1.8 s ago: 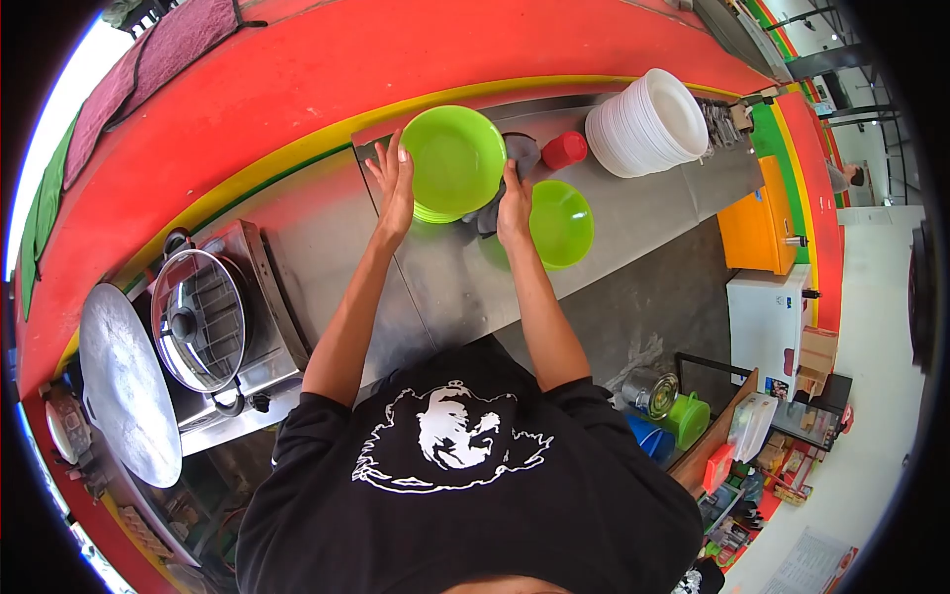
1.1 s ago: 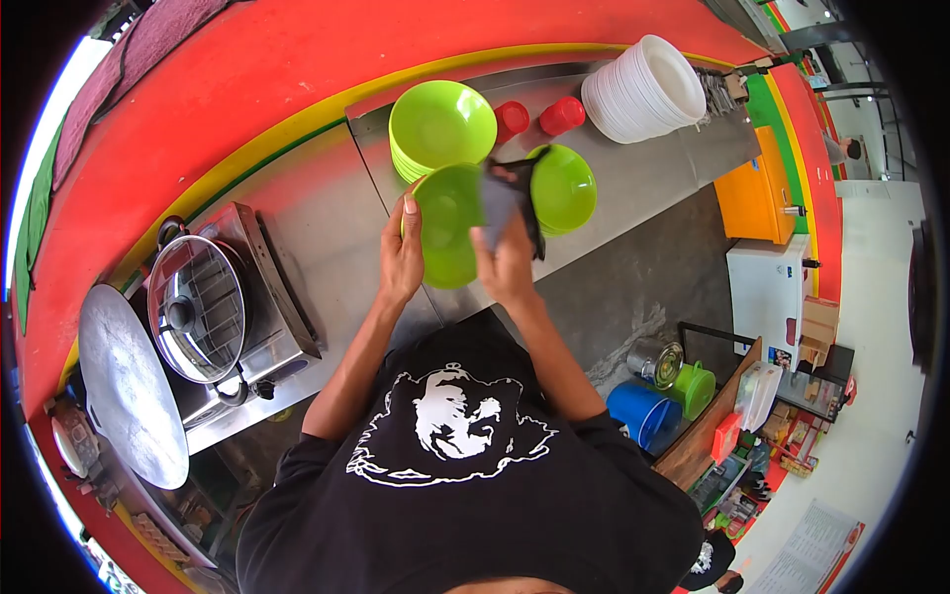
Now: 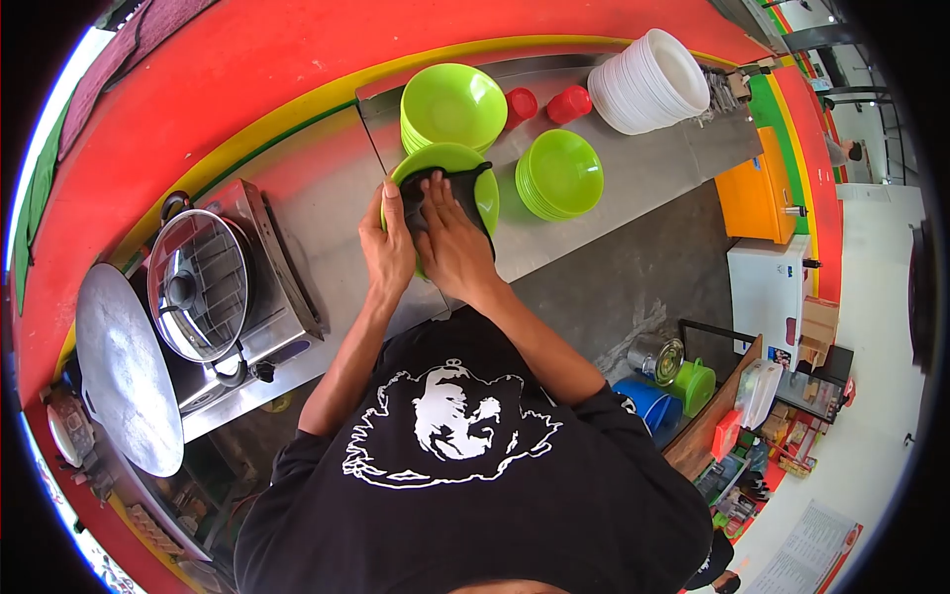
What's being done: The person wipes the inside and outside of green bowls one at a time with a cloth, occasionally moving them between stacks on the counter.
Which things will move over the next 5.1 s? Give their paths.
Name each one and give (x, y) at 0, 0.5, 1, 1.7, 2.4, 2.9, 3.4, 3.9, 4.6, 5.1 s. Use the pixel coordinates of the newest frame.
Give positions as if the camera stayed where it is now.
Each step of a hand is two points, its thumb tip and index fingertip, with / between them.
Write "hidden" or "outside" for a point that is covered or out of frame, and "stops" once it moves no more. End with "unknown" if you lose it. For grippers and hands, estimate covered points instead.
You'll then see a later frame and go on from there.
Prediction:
green plastic bowl: (441, 205) (449, 206) (486, 200) (519, 201) (508, 221) (511, 219) (536, 229) (533, 252) (516, 265) (514, 296)
dark gray cloth: (450, 200) (455, 207) (485, 203) (513, 226) (505, 254) (517, 260) (520, 267) (514, 285) (517, 286) (566, 295)
left hand: (390, 184)/(401, 177) (409, 180)/(418, 169) (457, 170)/(453, 161) (490, 182)/(481, 184) (481, 233)/(476, 206) (485, 241)/(481, 208) (522, 251)/(507, 214) (528, 262)/(503, 220) (477, 261)/(485, 254) (443, 251)/(460, 225)
right hand: (421, 239)/(427, 191) (431, 244)/(437, 197) (456, 242)/(463, 190) (500, 282)/(486, 244) (514, 296)/(498, 263) (516, 310)/(497, 274) (519, 304)/(504, 272) (512, 320)/(504, 296) (522, 321)/(508, 306) (562, 328)/(551, 316)

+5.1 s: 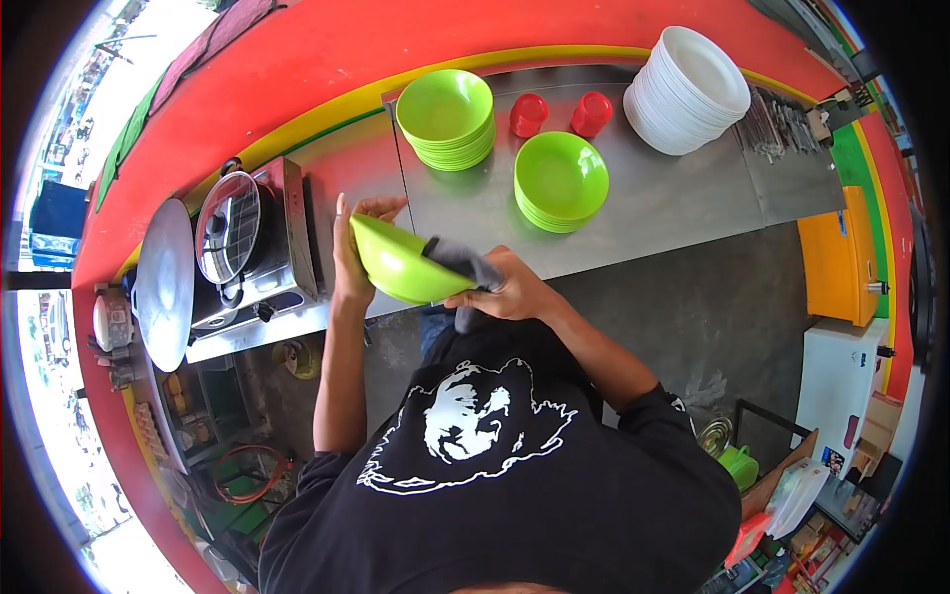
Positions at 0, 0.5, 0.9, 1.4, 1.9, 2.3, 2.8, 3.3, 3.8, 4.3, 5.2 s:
green plastic bowl: (408, 263) (446, 240) (437, 249) (449, 266) (446, 246) (430, 239) (449, 254) (442, 228) (441, 211) (466, 248) (442, 227)
dark gray cloth: (466, 275) (475, 208) (460, 225) (456, 242) (463, 227) (455, 228) (480, 227) (470, 213) (473, 185) (489, 210) (477, 252)
left hand: (346, 208)/(383, 194) (381, 197)/(418, 210) (370, 195)/(409, 217) (391, 203)/(417, 232) (386, 207)/(420, 221) (360, 212)/(397, 214) (406, 199)/(430, 221) (377, 191)/(418, 209) (379, 172)/(420, 191) (426, 196)/(446, 216) (414, 201)/(439, 211)
right hand: (453, 309)/(444, 293) (462, 262)/(457, 203) (438, 296)/(427, 233) (455, 258)/(428, 225) (472, 245)/(465, 194) (450, 263)/(460, 194) (486, 250)/(468, 195) (462, 239)/(465, 183) (460, 210)/(461, 155) (495, 225)/(467, 186) (443, 190)/(439, 160)

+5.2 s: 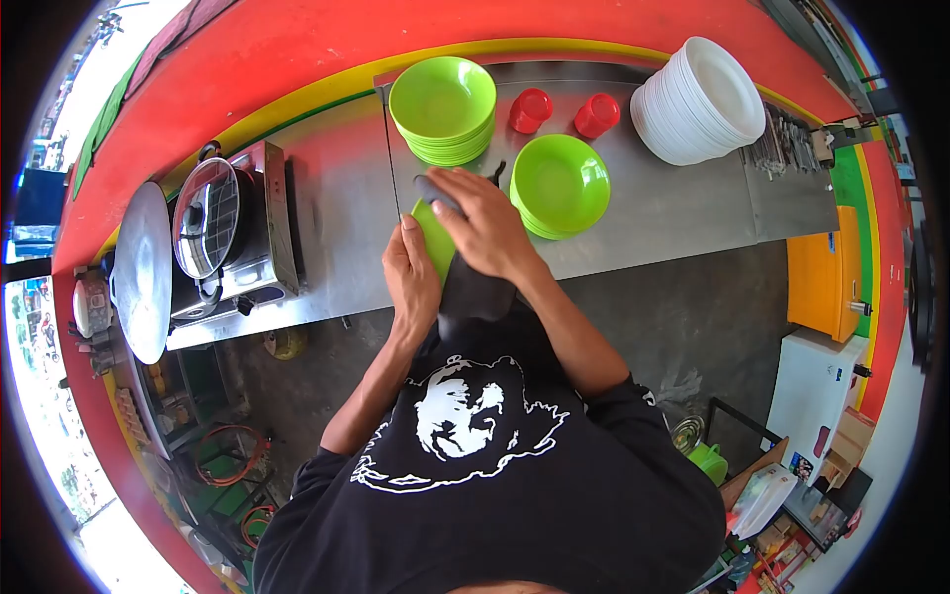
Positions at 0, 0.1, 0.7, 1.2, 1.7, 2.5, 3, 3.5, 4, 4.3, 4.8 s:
green plastic bowl: (436, 245) (442, 240) (491, 232) (536, 264) (541, 232) (559, 197) (563, 184) stops
dark gray cloth: (472, 275) (471, 279) (500, 279) (554, 305) (580, 296) (580, 273) (581, 258) (584, 253) (531, 224) (487, 200) (446, 165)
left hand: (407, 216)/(433, 225) (410, 216)/(429, 237) (460, 207)/(446, 242) (522, 253)/(513, 253) (501, 213)/(504, 175) (525, 184)/(523, 149) (530, 172)/(528, 141) (537, 173)/(523, 143) (480, 171)/(472, 150) (408, 158)/(405, 137) (374, 111)/(378, 95)
right hand: (440, 206)/(436, 170) (453, 194)/(452, 163) (545, 197)/(523, 187) (588, 257)/(566, 248) (590, 265)/(587, 277) (607, 226)/(599, 234) (607, 206)/(605, 218) (612, 203)/(607, 220) (553, 203)/(541, 205) (511, 173)/(507, 170) (473, 130)/(460, 149)

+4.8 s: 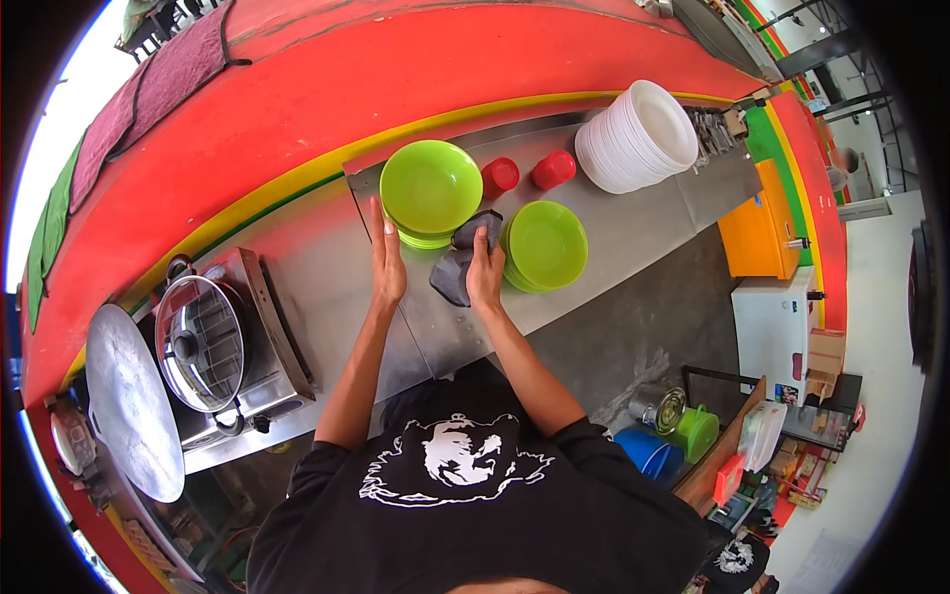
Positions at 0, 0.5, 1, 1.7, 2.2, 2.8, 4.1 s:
green plastic bowl: (430, 187) (431, 186) (434, 198) (386, 263) (405, 286) (428, 299) (395, 298)
dark gray cloth: (463, 260) (455, 255) (463, 260) (475, 331) (514, 302) (427, 328) (391, 330)
left hand: (392, 221)/(380, 197) (384, 187)/(377, 168) (389, 218)/(373, 186) (331, 275)/(340, 248) (355, 292)/(362, 260) (381, 296)/(393, 268) (338, 301)/(353, 281)
right hand: (485, 225)/(469, 241) (476, 200)/(471, 203) (492, 218)/(491, 211) (510, 311)/(515, 305) (546, 308)/(532, 282) (388, 372)/(404, 328) (357, 394)/(366, 335)

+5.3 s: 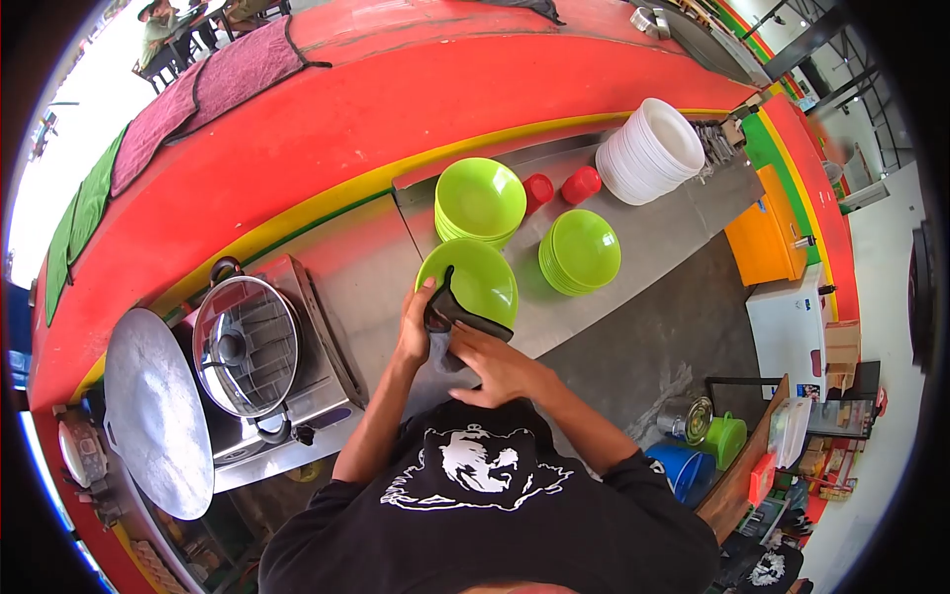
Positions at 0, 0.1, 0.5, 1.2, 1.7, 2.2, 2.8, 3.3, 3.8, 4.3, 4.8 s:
green plastic bowl: (466, 288) (472, 290) (474, 280) (490, 286) (488, 292) (481, 291) (484, 292) (485, 304) (492, 304) (473, 303) (471, 302)
dark gray cloth: (457, 321) (463, 325) (466, 313) (471, 314) (472, 327) (479, 321) (479, 322) (482, 325) (489, 322) (455, 323) (446, 324)
left hand: (428, 282)/(442, 274) (431, 272)/(451, 271) (424, 286)/(441, 280) (463, 294)/(465, 270) (454, 301)/(465, 273) (459, 302)/(458, 261) (462, 302)/(463, 266) (463, 302)/(471, 264) (465, 301)/(479, 265) (443, 293)/(458, 268) (450, 289)/(463, 261)
right hand: (460, 385)/(444, 339) (479, 384)/(449, 337) (477, 349)/(454, 322) (475, 357)/(466, 327) (484, 362)/(471, 333) (486, 352)/(476, 331) (484, 353)/(472, 322) (493, 351)/(480, 324) (501, 343)/(490, 319) (464, 362)/(455, 330) (441, 368)/(437, 330)

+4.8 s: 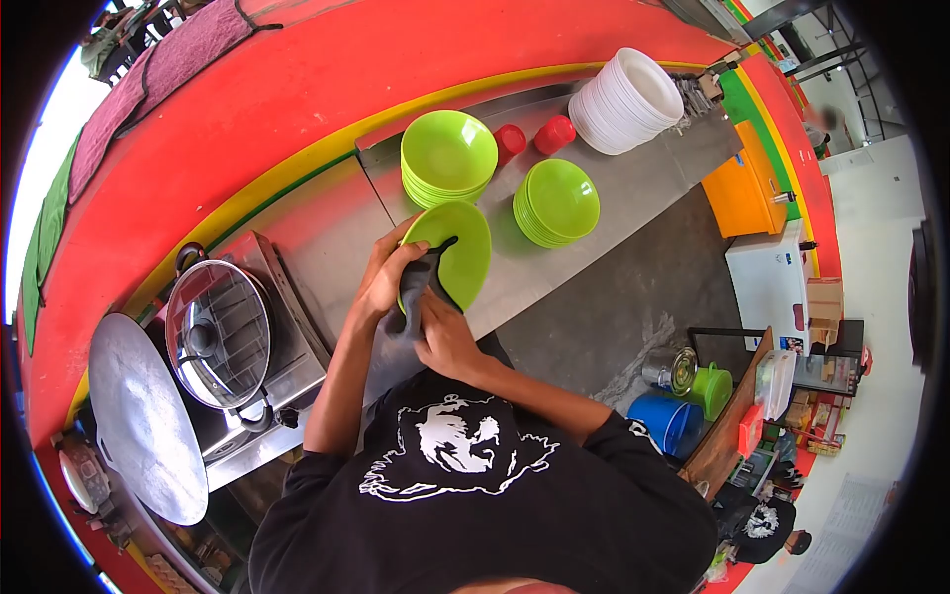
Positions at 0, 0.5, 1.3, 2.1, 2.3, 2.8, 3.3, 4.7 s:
green plastic bowl: (445, 260) (431, 248) hidden hidden (477, 291) (512, 321) (517, 306) (564, 279)
dark gray cloth: (420, 285) (430, 271) (465, 277) (521, 308) (533, 308) (555, 325) (572, 317) (592, 298)
left hand: (421, 247)/(434, 216) (403, 239)/(414, 206) (417, 235)/(432, 271) (457, 262)/(468, 291) (446, 273)/(465, 294) (483, 298)/(501, 312) (491, 292)/(496, 306) (515, 289)/(522, 281)
right hand: (419, 333)/(412, 293) (446, 311)/(435, 260) (493, 278)/(498, 248) (536, 313)/(533, 262) (549, 312)/(552, 264) (564, 331)/(557, 286) (576, 325)/(582, 276) (598, 291)/(609, 254)

